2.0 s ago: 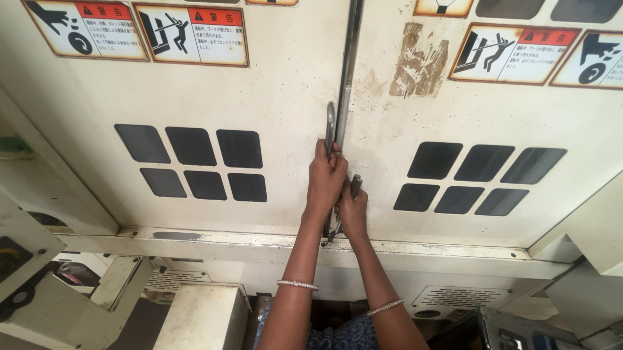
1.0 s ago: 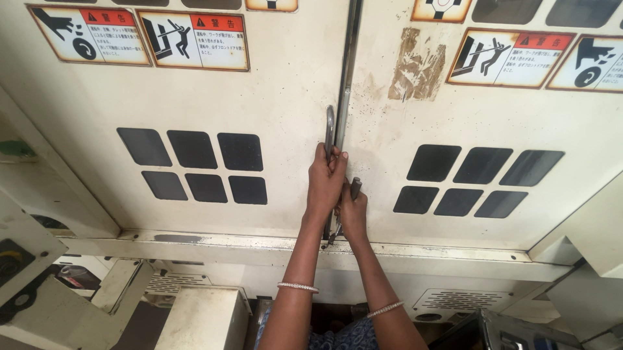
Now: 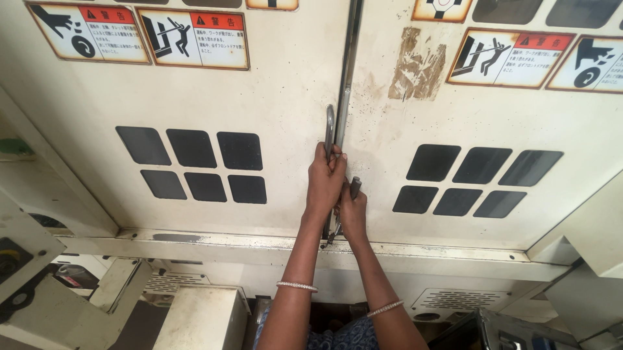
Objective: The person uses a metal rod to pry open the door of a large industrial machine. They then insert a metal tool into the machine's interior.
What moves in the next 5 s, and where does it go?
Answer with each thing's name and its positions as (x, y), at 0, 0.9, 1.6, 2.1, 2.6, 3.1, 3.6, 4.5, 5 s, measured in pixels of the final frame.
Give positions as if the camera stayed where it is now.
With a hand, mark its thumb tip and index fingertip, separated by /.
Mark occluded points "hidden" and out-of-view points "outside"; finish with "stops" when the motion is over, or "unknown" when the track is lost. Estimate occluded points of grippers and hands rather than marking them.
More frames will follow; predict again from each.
dark metal rod tool: (346, 206) (345, 205) (354, 204) (360, 205) (356, 205) (351, 205) (350, 203) (349, 198) (349, 198)
left hand: (343, 155)/(339, 154) (345, 153)/(338, 156) (336, 146)/(334, 157) (329, 141)/(329, 156) (332, 142)/(330, 152) (335, 144)/(334, 153) (335, 142)/(335, 155) (339, 143)/(339, 158) (340, 144)/(340, 158)
right hand: (346, 179)/(337, 196) (345, 180)/(336, 196) (351, 178)/(348, 195) (356, 176)/(352, 196) (353, 176)/(349, 194) (349, 178)/(345, 198) (348, 178)/(344, 197) (339, 187)/(333, 195) (340, 187)/(334, 196)

